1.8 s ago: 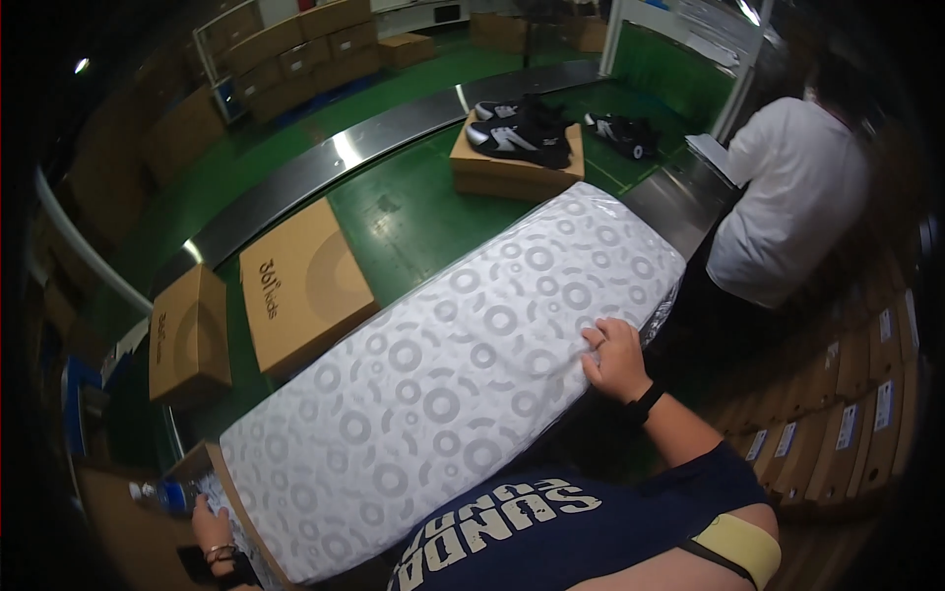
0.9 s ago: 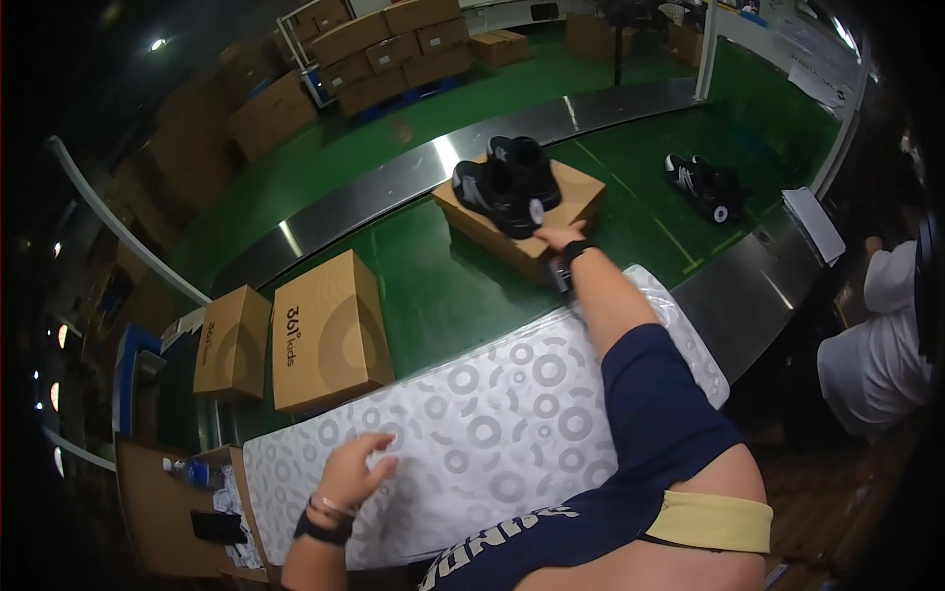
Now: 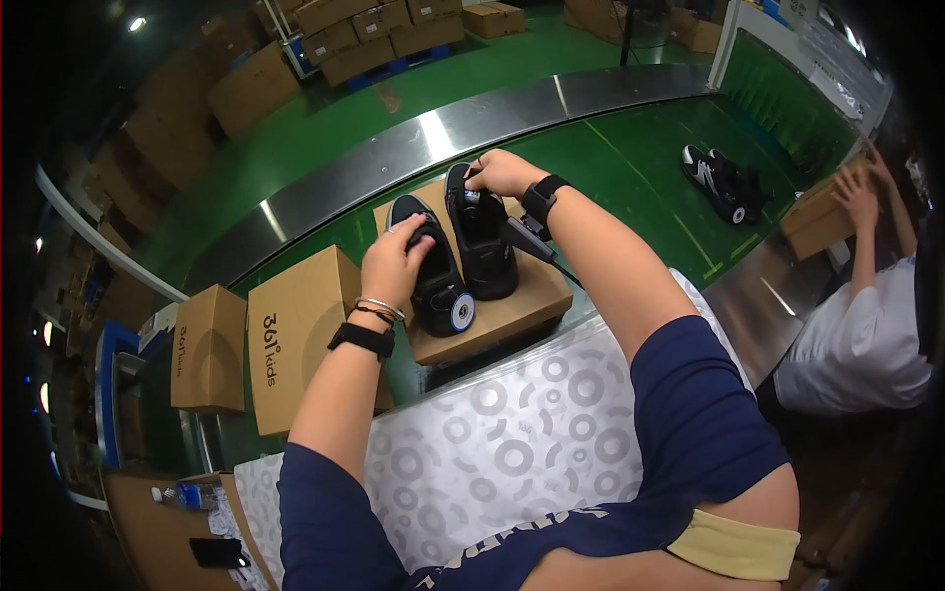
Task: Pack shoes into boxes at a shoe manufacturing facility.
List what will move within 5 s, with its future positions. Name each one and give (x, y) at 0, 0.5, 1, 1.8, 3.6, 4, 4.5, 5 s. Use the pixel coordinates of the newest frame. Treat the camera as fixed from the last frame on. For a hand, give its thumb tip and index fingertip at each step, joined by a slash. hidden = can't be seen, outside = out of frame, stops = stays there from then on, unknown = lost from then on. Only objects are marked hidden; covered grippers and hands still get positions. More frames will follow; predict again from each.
black and silver sneaker with tag: (430, 266) (424, 276) (351, 535) (388, 536) hidden hidden hidden hidden
black and silver sneaker: (480, 232) (482, 206) (482, 206) (482, 206) (482, 206) (482, 206) (428, 246) (482, 469)
white patterned wrapping paper sheet: (495, 443) (495, 443) (495, 443) (374, 486) (354, 424) (475, 449) (472, 463) (443, 492)
left hand: (427, 237)/(412, 216) (399, 306)/(379, 278) (339, 560)/(323, 506) (283, 566)/(250, 540) outside/(363, 565) (410, 530)/(399, 483) (443, 527)/(444, 478) (425, 511)/(422, 456)
right hand: (466, 185)/(465, 182) (423, 282)/(402, 252) (352, 503)/(306, 465) (350, 490)/(335, 429) (297, 463)/(292, 414) (533, 425)/(534, 366) (405, 285)/(412, 252) (498, 564)/(504, 558)

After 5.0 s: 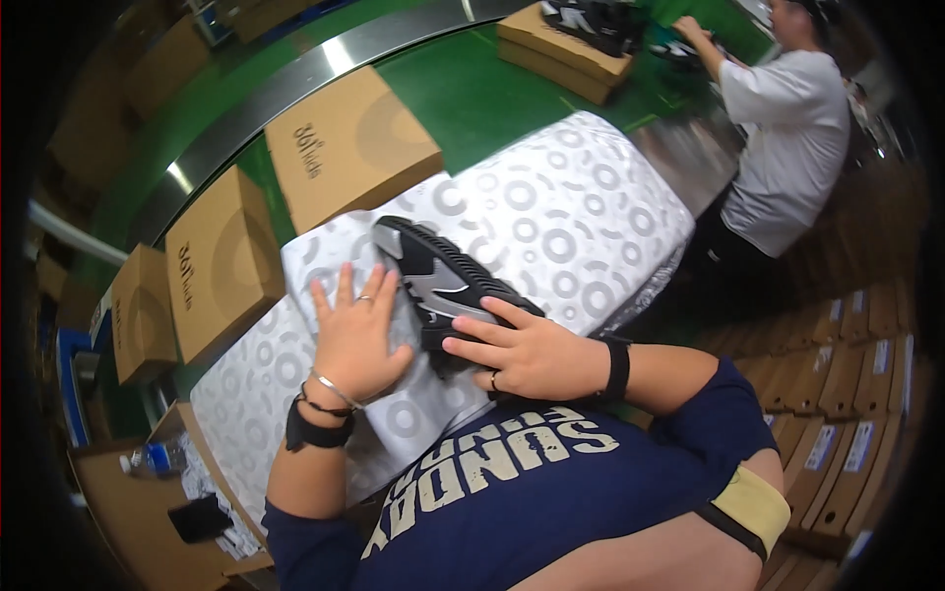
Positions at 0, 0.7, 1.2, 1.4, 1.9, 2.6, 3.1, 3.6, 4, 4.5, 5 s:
brown 361° kids shoebox: (351, 145) (351, 145) (351, 145) (351, 145) (339, 147) (366, 136) (383, 122) stops
black and silver sneaker: (450, 288) (470, 304) hidden hidden hidden hidden hidden hidden hidden hidden hidden
white patterned wrapping paper sheet: (413, 347) (462, 322) (406, 308) (400, 333) (393, 314) (393, 314) (401, 294) (325, 162) (337, 166) stops
left hand: (401, 346)/(389, 280) (403, 345)/(389, 273) (296, 320)/(270, 273) (258, 314)/(241, 300) (285, 262)/(247, 243) (264, 218)/(281, 221) (385, 371)/(343, 326) (304, 173)/(310, 172) (152, 413)/(160, 422) (192, 493)/(200, 499) (172, 474)/(166, 471)
right hand: (495, 382)/(499, 377) (631, 222)/(622, 220) (480, 492)/(452, 501) (437, 164)/(420, 140) (420, 143)/(421, 130) (478, 113)/(460, 131) (502, 345)/(471, 270) (381, 175)/(382, 139) (492, 244)/(468, 207) (478, 234)/(467, 200) (489, 212)/(485, 189)

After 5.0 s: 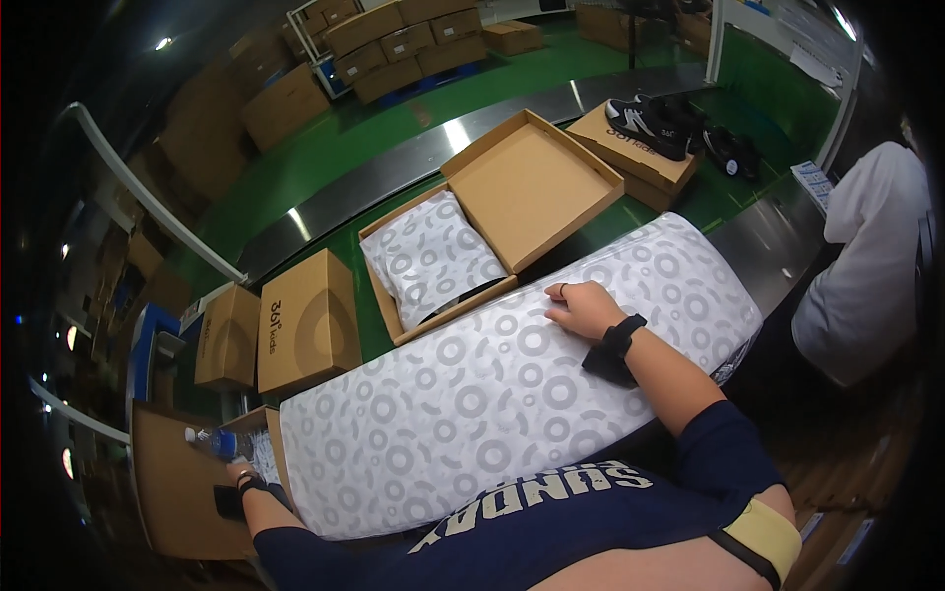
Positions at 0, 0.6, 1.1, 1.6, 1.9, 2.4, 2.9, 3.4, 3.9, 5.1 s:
brown 361° kids shoebox: (472, 229) (460, 220) (423, 261) (425, 244) (381, 221) (353, 249) stops
brown 361° kids shoebox: (638, 160) (638, 160) (609, 157) (585, 157) (503, 214) (503, 214) (503, 214) (488, 229) (447, 242) (447, 242)
black and silver sneaker with tag: (647, 129) (647, 129) (628, 129) (597, 132) (499, 193) (484, 211) (478, 214) (474, 196) (383, 374) (460, 401)
black and silver sneaker: (669, 114) (669, 114) (650, 117) (622, 119) (543, 176) (530, 206) (522, 215) (500, 193) stops
white patterned wrapping paper sheet: (509, 392) (509, 392) (509, 392) (509, 392) (509, 392) (509, 392) (509, 392) (509, 392) (509, 392) (464, 398)
left hand: (228, 458)/(223, 454) (348, 276)/(359, 302) (421, 334)/(393, 289) (421, 312)/(396, 264) (440, 221)/(424, 198) (474, 178)/(467, 183) (457, 232)/(443, 205) (461, 276)/(442, 255) (369, 419)/(337, 360) (299, 510)/(296, 508)
right hand: (551, 313)/(552, 291) (531, 285)/(524, 229) (637, 174)/(669, 183) (595, 184)/(633, 183) (529, 189)/(533, 155) (527, 179)/(520, 171) (507, 173)/(504, 174) (486, 205)/(472, 186) (401, 361)/(371, 315) (455, 351)/(460, 327)

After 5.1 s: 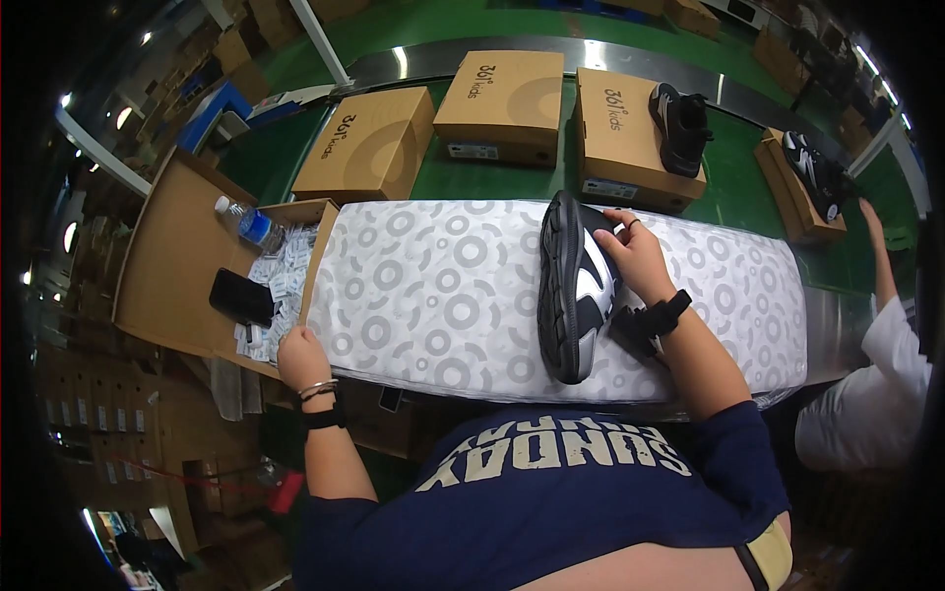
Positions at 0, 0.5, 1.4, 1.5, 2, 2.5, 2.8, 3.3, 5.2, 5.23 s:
black and silver sneaker: (679, 129) (679, 129) (679, 129) (679, 129) (679, 129) (653, 128) (692, 221) (666, 303) stops
white patterned wrapping paper sheet: (517, 295) (481, 292) (454, 246) (488, 238) (581, 314) (588, 312) (563, 315) (563, 304) hidden hidden
left hand: (309, 330)/(306, 327) (290, 310)/(291, 305) (449, 240)/(440, 239) (351, 242)/(344, 245) (588, 293)/(606, 244) (611, 315)/(628, 275) (601, 292)/(626, 239) (607, 279)/(630, 250) unknown
right hand: (597, 234)/(606, 216) (617, 215)/(625, 197) (470, 208)/(503, 235) (549, 172)/(563, 210) (694, 304)/(701, 305) (652, 143)/(675, 125) (693, 308)/(703, 290) (678, 523)/(693, 479) (811, 325)/(807, 316) (802, 325)/(800, 316)

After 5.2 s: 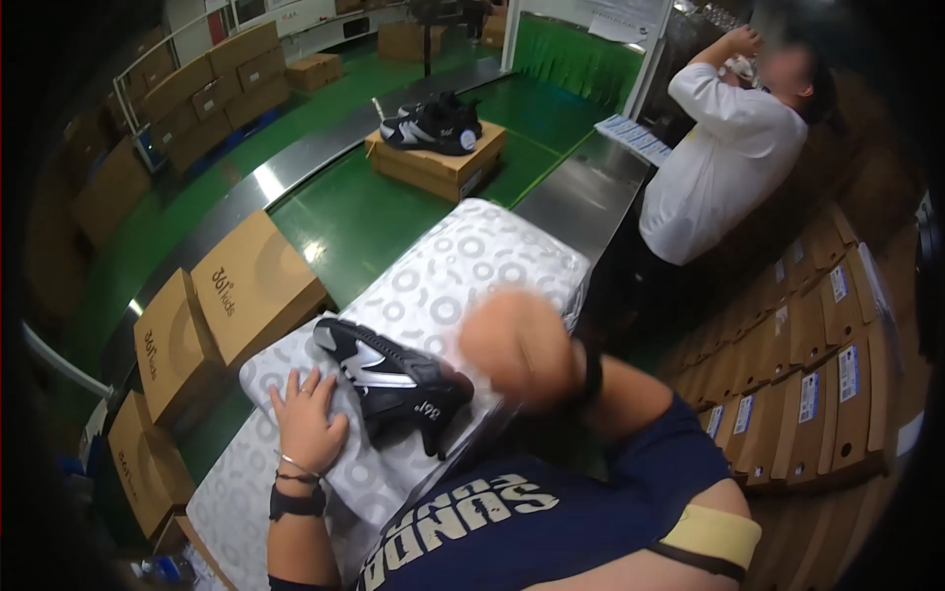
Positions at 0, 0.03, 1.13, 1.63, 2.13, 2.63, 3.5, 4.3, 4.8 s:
brown 361° kids shoebox: (258, 284) (258, 284) (258, 284) (258, 284) (258, 284) (261, 262) (296, 242) (297, 209) (297, 209)
white patterned wrapping paper sheet: hidden hidden (384, 398) (391, 350) (375, 405) (375, 406) (375, 406) (287, 262) (265, 256)
right hand: (485, 294)/(476, 291) (498, 281)/(492, 274) (547, 272)/(538, 264) (406, 434)/(394, 425) (364, 252)/(364, 227) (322, 295)/(303, 250) (362, 221)/(362, 248) (326, 243)/(318, 238) (378, 311)/(353, 289)

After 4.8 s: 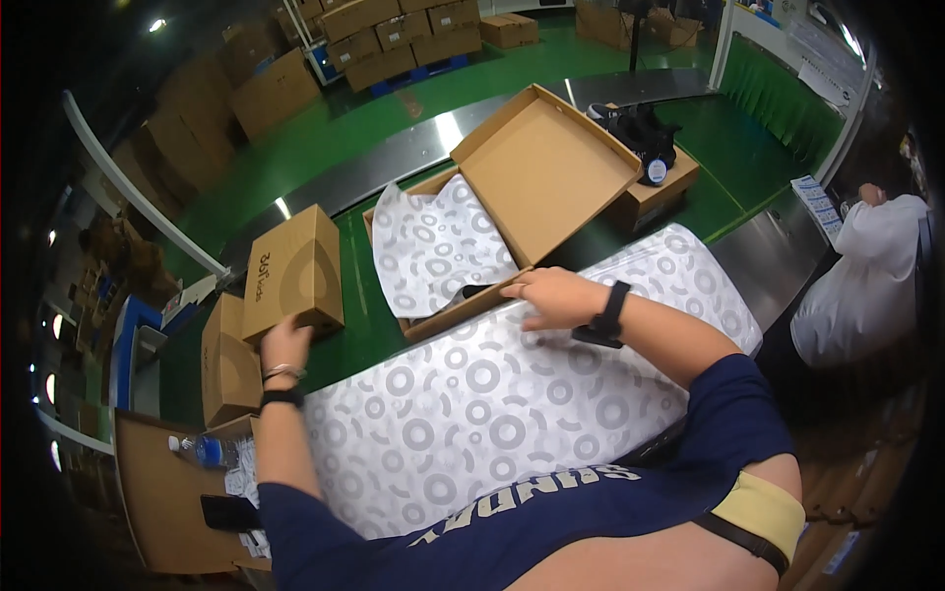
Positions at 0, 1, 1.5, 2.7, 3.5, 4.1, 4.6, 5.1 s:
brown 361° kids shoebox: (495, 214) (495, 214) (412, 260) (371, 247) stops
brown 361° kids shoebox: (661, 189) (661, 189) (661, 189) (509, 230) (501, 222) stops
brown 361° kids shoebox: (230, 362) (230, 362) (230, 362) (216, 367) (211, 382) stops
black and silver sneaker with tag: (635, 143) (635, 143) (635, 143) (465, 198) (429, 382) (442, 438) (439, 468) hidden
black and silver sneaker: (654, 131) (654, 131) (654, 131) (519, 181) (509, 191) stops
white patterned wrapping paper sheet: (509, 399) (509, 399) (509, 399) (509, 399) (509, 399) (447, 427) (360, 443) (508, 374)
left hand: (308, 328)/(295, 315) (181, 415)/(184, 410) (336, 279)/(352, 296) (264, 399)/(257, 401) (415, 410)/(442, 384) (307, 529)/(303, 526) (308, 473)/(312, 467) (453, 433)/(453, 390)
right hand: (527, 323)/(508, 289) (555, 317)/(552, 293) (493, 320)/(464, 273) (514, 269)/(516, 245) (481, 355)/(466, 250) (462, 384)/(458, 383) (335, 424)/(349, 361) (571, 338)/(568, 309)

